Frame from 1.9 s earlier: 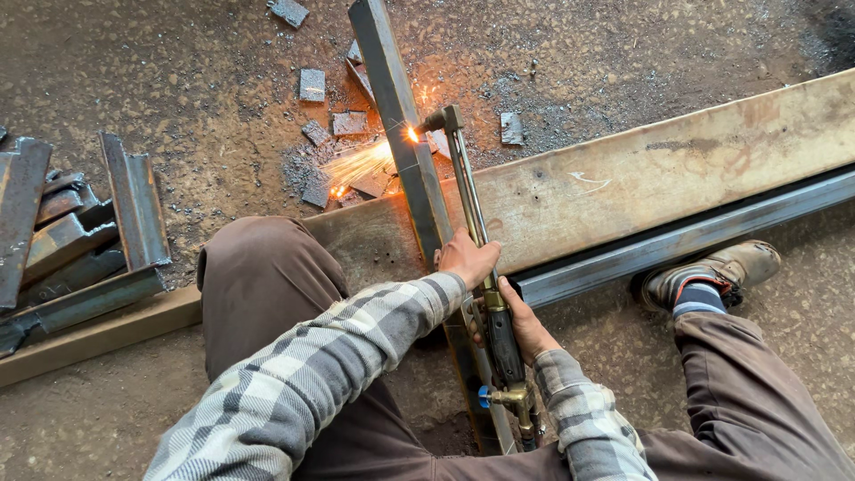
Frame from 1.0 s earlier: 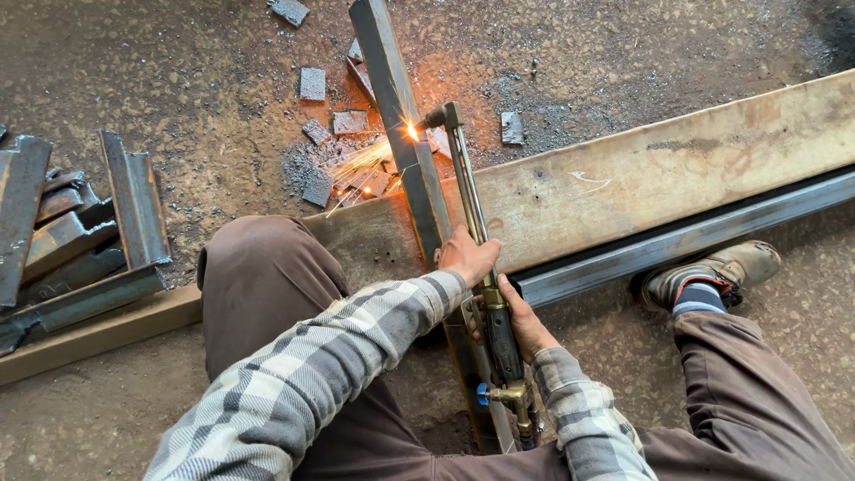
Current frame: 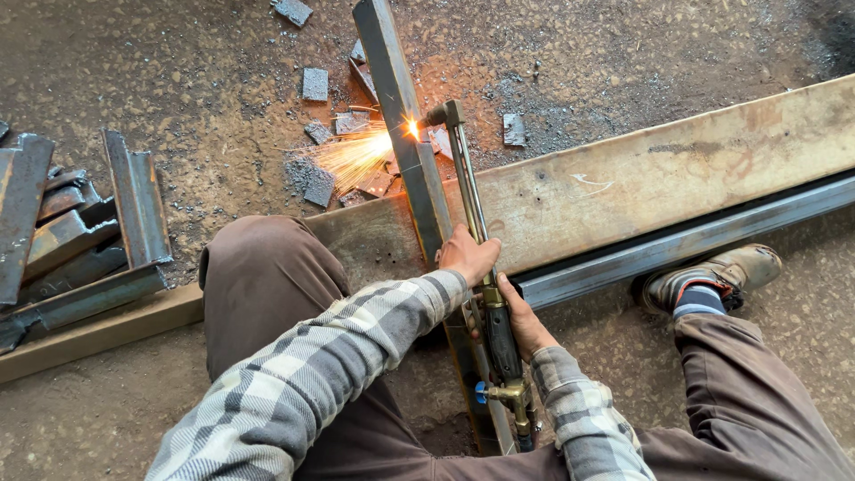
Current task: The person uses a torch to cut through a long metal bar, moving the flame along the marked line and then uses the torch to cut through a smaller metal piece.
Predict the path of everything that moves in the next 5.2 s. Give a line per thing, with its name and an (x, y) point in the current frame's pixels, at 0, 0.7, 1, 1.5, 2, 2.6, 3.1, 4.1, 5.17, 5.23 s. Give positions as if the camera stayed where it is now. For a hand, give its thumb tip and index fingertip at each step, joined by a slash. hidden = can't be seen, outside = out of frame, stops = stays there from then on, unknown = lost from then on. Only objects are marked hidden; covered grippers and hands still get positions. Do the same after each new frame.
gas cutting torch: (485, 258) (484, 256) (484, 255) (483, 255) (483, 254) (483, 252) (484, 252) (482, 250) (442, 264) (442, 264)
left hand: (493, 244)/(467, 239) (493, 242)/(467, 237) (492, 241)/(466, 236) (491, 243)/(467, 237) (492, 241)/(466, 234) (491, 241)/(463, 231) (492, 240)/(465, 232) (491, 236)/(468, 234) (433, 234)/(443, 248) (432, 233)/(443, 247)
right hand: (503, 274)/(473, 301) (503, 272)/(472, 298) (502, 271)/(472, 298) (502, 271)/(470, 297) (502, 269)/(470, 296) (501, 269)/(469, 294) (501, 268)/(469, 294) (501, 268)/(471, 293) (441, 300)/(468, 296) (441, 299)/(468, 297)

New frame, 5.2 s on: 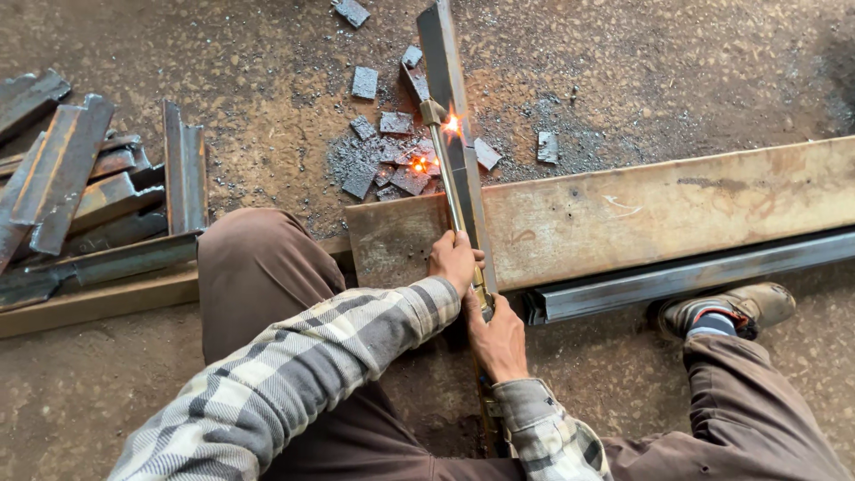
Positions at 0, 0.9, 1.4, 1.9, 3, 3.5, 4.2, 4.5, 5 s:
left hand: (461, 230)/(470, 245) (463, 236)/(466, 236) (450, 240)/(451, 249) (463, 231)/(461, 245) (460, 235)/(464, 246) (460, 230)/(463, 238) (463, 236)/(467, 248) stops
right hand: (467, 292)/(490, 295) (484, 300)/(508, 295) (482, 298)/(505, 292) (463, 301)/(478, 302) (466, 297)/(484, 301) (469, 289)/(489, 295) (467, 298)/(488, 301) stops

